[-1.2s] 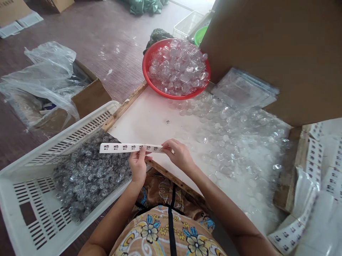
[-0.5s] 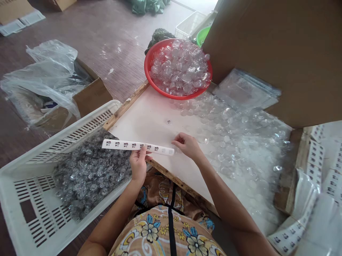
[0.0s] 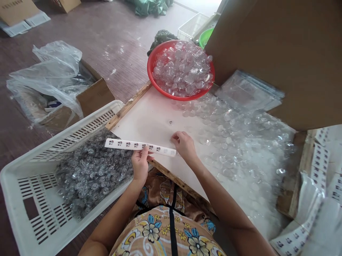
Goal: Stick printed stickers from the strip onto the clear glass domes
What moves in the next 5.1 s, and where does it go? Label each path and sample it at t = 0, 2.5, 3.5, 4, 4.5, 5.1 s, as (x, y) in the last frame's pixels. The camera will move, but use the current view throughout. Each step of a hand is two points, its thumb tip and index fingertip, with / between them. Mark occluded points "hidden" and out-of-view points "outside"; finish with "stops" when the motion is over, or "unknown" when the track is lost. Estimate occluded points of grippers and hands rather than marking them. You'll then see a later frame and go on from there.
right hand: (174, 140)/(173, 138) (177, 133)/(175, 133) (163, 148)/(162, 149) (179, 133)/(180, 135) (184, 132)/(185, 134) (181, 134)/(179, 134)

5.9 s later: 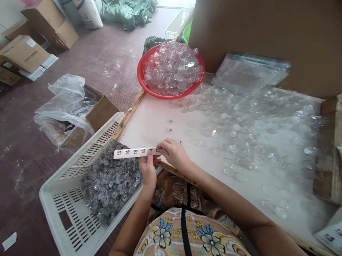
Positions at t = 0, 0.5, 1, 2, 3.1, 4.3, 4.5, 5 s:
white sticker strip: (147, 151) (152, 155) (153, 156) (159, 159) (160, 159) (166, 156) stops
left hand: (150, 151)/(155, 150) (153, 156)/(157, 155) (154, 155)/(158, 155) (154, 159)/(161, 157) (164, 161)/(167, 160) (172, 160)/(171, 160) stops
right hand: (158, 149)/(156, 152) (191, 147)/(192, 148) (190, 147)/(189, 146) (180, 149)/(182, 151) (162, 156)/(160, 156) (173, 148)/(173, 150) (194, 130)/(195, 131) (192, 133)/(191, 133)

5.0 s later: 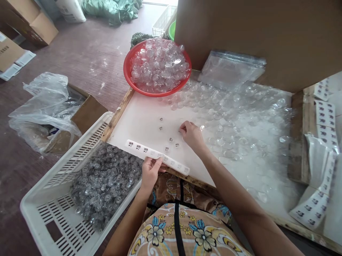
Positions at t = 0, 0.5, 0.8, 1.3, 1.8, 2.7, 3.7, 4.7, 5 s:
right hand: (182, 130)/(181, 129) (159, 141)/(157, 140) (151, 149)/(150, 149) (150, 149)/(149, 152) (180, 136)/(182, 138) (163, 136)/(161, 136) (197, 135)/(200, 137) (193, 136)/(192, 129) (191, 136)/(187, 130)

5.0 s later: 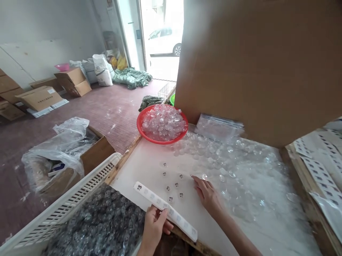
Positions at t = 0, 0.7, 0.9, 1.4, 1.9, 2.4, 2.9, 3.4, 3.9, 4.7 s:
clear glass dome with sticker: (176, 185) (176, 185) (176, 185) (176, 185) (176, 185) (168, 182) (137, 176) stops
clear glass dome with sticker: (170, 199) (170, 199) (170, 199) (170, 199) (170, 199) (171, 199) (139, 184) stops
clear glass dome with sticker: (181, 176) (181, 176) (181, 176) (181, 176) (181, 176) (158, 172) (138, 168) (142, 171) stops
left hand: (170, 208)/(168, 210) (171, 210)/(169, 211) (170, 209)/(168, 210) (170, 210)/(168, 211) (170, 209)/(168, 210) (169, 211)/(168, 212) stops
right hand: (197, 187)/(192, 179) (199, 187)/(196, 180) (199, 185)/(201, 188) (196, 190)/(198, 193) (184, 186)/(182, 181) (169, 204)/(171, 176) (140, 177)/(142, 161) (153, 165)/(152, 157) (185, 160)/(182, 158) (193, 165)/(195, 159)

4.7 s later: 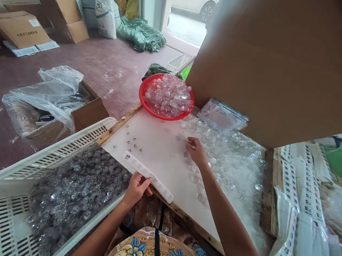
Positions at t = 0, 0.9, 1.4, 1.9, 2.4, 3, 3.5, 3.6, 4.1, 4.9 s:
right hand: (186, 144)/(188, 139) (188, 144)/(188, 144) (184, 149)/(183, 146) (188, 149)/(187, 144) (183, 153)/(185, 148) (186, 145)/(188, 141) (170, 149)/(169, 147) (173, 146)/(171, 146) (171, 155)/(169, 152) (172, 158)/(171, 153)

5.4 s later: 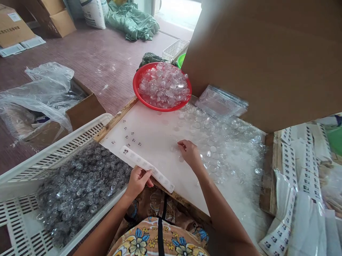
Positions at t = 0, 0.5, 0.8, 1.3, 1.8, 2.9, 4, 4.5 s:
right hand: (180, 145)/(178, 145) (168, 150)/(167, 145) (171, 151)/(170, 145) (175, 152)/(173, 146) (165, 146)/(160, 144) (167, 153)/(161, 154) (161, 149)/(157, 146) (178, 151)/(174, 148)

